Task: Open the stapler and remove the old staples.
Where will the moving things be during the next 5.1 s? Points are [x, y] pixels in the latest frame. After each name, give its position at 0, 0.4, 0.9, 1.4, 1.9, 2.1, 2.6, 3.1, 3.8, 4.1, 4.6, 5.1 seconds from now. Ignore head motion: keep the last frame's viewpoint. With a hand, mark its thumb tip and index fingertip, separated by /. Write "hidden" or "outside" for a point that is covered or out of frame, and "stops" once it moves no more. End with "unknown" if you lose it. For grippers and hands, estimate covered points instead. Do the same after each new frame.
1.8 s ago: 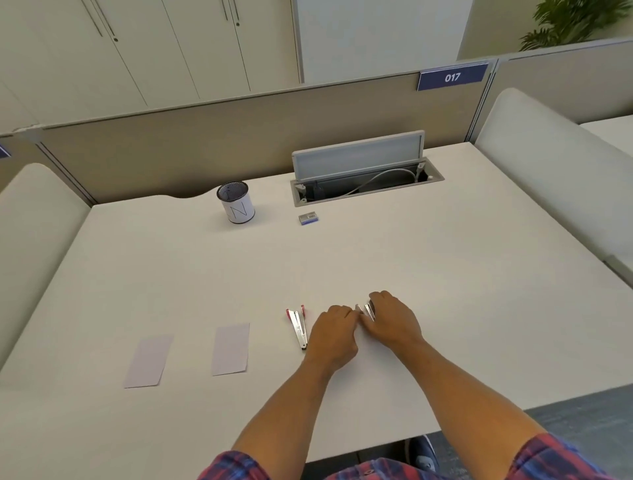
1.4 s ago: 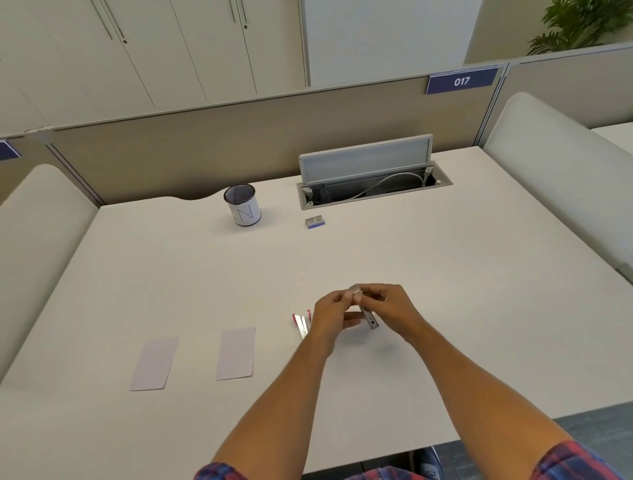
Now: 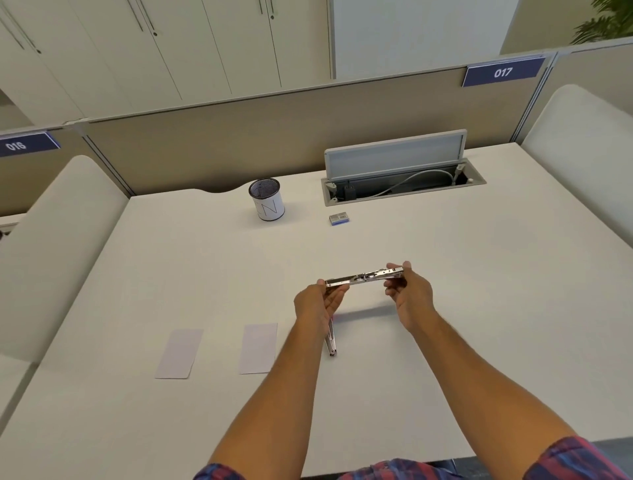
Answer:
silver metal stapler: [364, 277] [360, 279] [378, 288] [375, 288] [371, 286] [371, 287] [382, 302] [384, 301] [386, 308] [385, 306] [383, 308] [370, 310]
left hand: [324, 286]/[329, 285] [316, 278]/[324, 284] [349, 303]/[384, 277] [368, 283]/[358, 286] [362, 293]/[360, 286] [363, 295]/[364, 288] [368, 314]/[376, 298] [367, 310]/[373, 298] [371, 310]/[377, 302] [374, 311]/[374, 301] [377, 325]/[371, 321] [387, 331]/[383, 329]
right hand: [407, 261]/[386, 269] [395, 269]/[382, 273] [388, 275]/[376, 282] [387, 273]/[376, 282] [373, 266]/[374, 271] [375, 264]/[373, 271] [410, 314]/[405, 306] [404, 295]/[402, 297] [408, 313]/[402, 306] [410, 308]/[403, 305] [401, 316]/[400, 314] [391, 330]/[383, 331]

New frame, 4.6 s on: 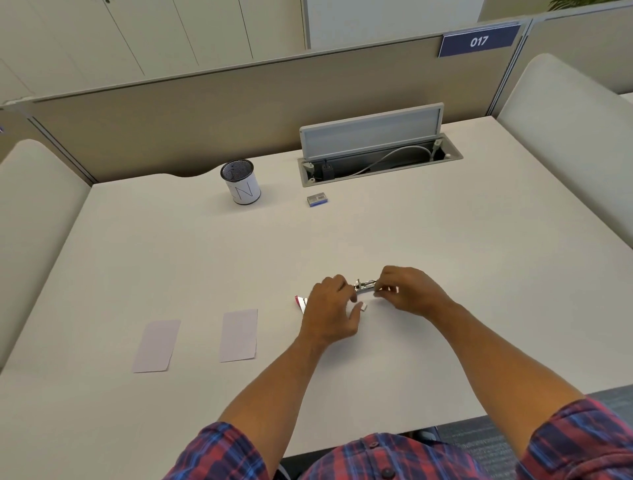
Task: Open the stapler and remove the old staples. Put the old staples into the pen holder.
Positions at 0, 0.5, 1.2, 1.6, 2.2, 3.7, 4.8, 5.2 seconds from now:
short strip of old staples: [364, 307] [364, 307] [364, 307] [364, 307] [364, 307] [364, 307] [359, 397] [347, 352]
left hand: [357, 305]/[351, 301] [367, 310]/[363, 308] [335, 294]/[343, 287] [318, 265]/[323, 263] [323, 295]/[323, 297] [338, 347]/[335, 345] [362, 408]/[340, 393] [347, 361]/[337, 360]
right hand: [381, 294]/[379, 292] [371, 309]/[363, 310] [356, 283]/[354, 287] [335, 272]/[336, 272] [346, 342]/[348, 340] [354, 402]/[345, 405] [363, 396]/[358, 392] [356, 355]/[347, 354]

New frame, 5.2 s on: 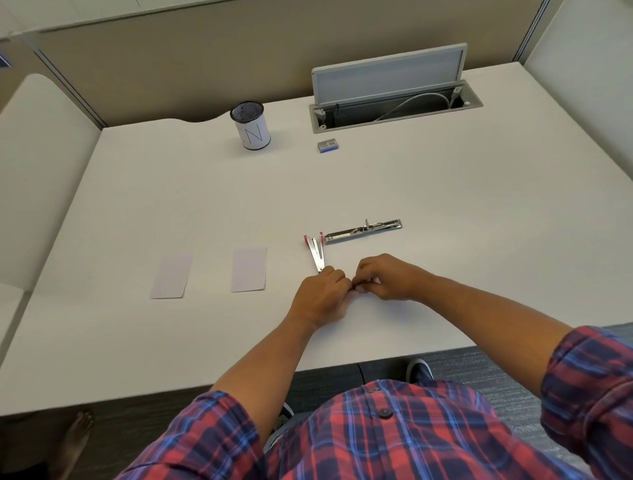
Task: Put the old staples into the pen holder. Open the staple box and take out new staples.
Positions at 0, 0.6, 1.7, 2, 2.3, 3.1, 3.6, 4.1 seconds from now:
short strip of old staples: [352, 288] [349, 272] [317, 183] [307, 159] [284, 140] [248, 102] hidden hidden
left hand: [352, 292]/[342, 292] [344, 277]/[340, 278] [316, 190]/[311, 194] [300, 169]/[302, 167] [276, 152]/[280, 148] [244, 123]/[241, 115] [258, 120]/[250, 110] [302, 127]/[300, 123]
right hand: [361, 287]/[352, 287] [357, 276]/[352, 273] [319, 194]/[324, 188] [308, 168]/[311, 164] [287, 146]/[288, 140] [254, 106]/[252, 103] [257, 102]/[255, 101] [308, 121]/[308, 120]

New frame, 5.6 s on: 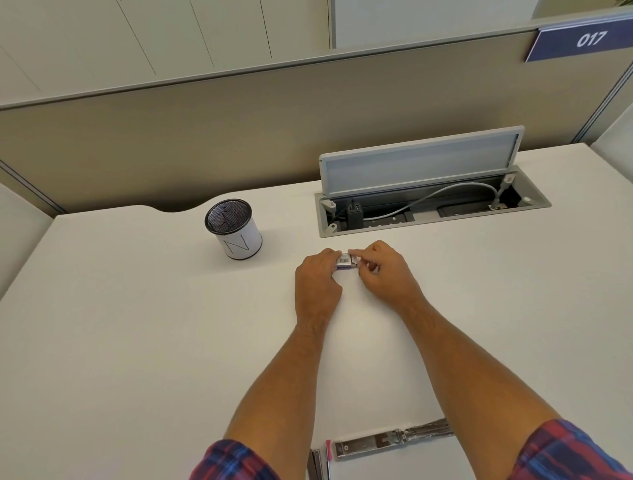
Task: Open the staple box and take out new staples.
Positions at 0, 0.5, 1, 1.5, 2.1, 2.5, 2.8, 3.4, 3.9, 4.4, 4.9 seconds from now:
short strip of new staples: hidden hidden hidden hidden [372, 245] [367, 253] hidden hidden hidden hidden [371, 283]
left hand: [326, 278]/[336, 255] [327, 271]/[336, 253] [325, 271]/[334, 254] [327, 270]/[336, 253] [328, 270]/[336, 252] [329, 270]/[338, 254] [329, 271]/[338, 254] [330, 273]/[339, 254] [330, 273]/[338, 254] [329, 271]/[334, 254] [321, 319]/[335, 294]
right hand: [362, 263]/[353, 249] [367, 261]/[363, 250] [368, 262]/[359, 255] [359, 256]/[364, 260] [371, 248]/[376, 252] [372, 256]/[370, 250] [364, 259]/[362, 253] [361, 267]/[356, 258] [363, 262]/[357, 255] [366, 259]/[359, 254] [378, 288]/[373, 285]

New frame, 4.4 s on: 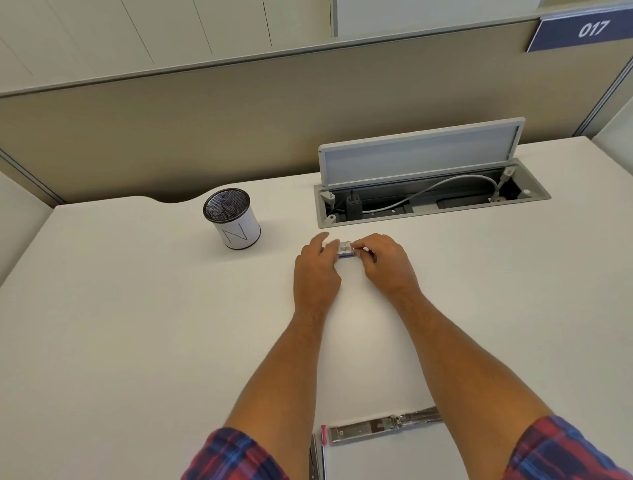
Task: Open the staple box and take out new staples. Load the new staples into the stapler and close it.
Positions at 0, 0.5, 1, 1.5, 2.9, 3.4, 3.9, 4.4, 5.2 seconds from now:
silver metal stapler: [390, 424] [390, 424] [390, 424] [392, 427] [399, 420] [397, 413] [400, 399] [400, 393] [395, 404]
short strip of new staples: hidden [369, 272] [386, 347] [401, 407] [403, 414] hidden hidden hidden hidden
left hand: [327, 261]/[332, 244] [318, 308]/[333, 283] [352, 420]/[351, 389] [377, 452]/[369, 431] [329, 465]/[380, 421] [322, 457]/[370, 412] [328, 441]/[379, 393] [332, 428]/[395, 393] [404, 403]/[387, 378]
right hand: [364, 249]/[357, 244] [376, 277]/[371, 274] [396, 350]/[392, 350] [421, 416]/[409, 415] [418, 422]/[409, 418] [426, 430]/[422, 420] [441, 407]/[434, 393] [442, 398]/[436, 389] [420, 387]/[415, 382]

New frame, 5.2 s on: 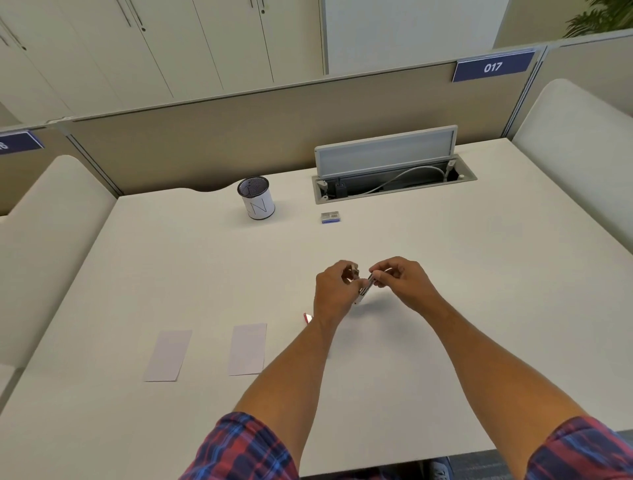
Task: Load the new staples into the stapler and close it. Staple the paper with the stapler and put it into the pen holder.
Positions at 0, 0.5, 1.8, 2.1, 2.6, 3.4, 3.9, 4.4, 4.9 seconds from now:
silver metal stapler: [363, 288] [368, 312] [371, 331] [371, 329] [373, 327] [371, 326] [371, 328] [369, 328] [370, 313]
pale lilac paper slip: [247, 349] [247, 349] [247, 349] [247, 349] [247, 349] [247, 349] [255, 347] [262, 344] [325, 323]
left hand: [367, 282]/[357, 271] [372, 308]/[369, 298] [368, 338]/[374, 334] [366, 338]/[371, 334] [365, 333]/[371, 334] [298, 314]/[287, 297] [250, 326]/[257, 313] [269, 318]/[269, 319] [340, 303]/[330, 296]
right hand: [377, 275]/[374, 274] [353, 286]/[362, 279] [356, 311]/[379, 325] [356, 308]/[377, 324] [360, 305]/[380, 322] [354, 311]/[377, 320] [353, 314]/[375, 322] [352, 312]/[373, 321] [353, 297]/[369, 306]

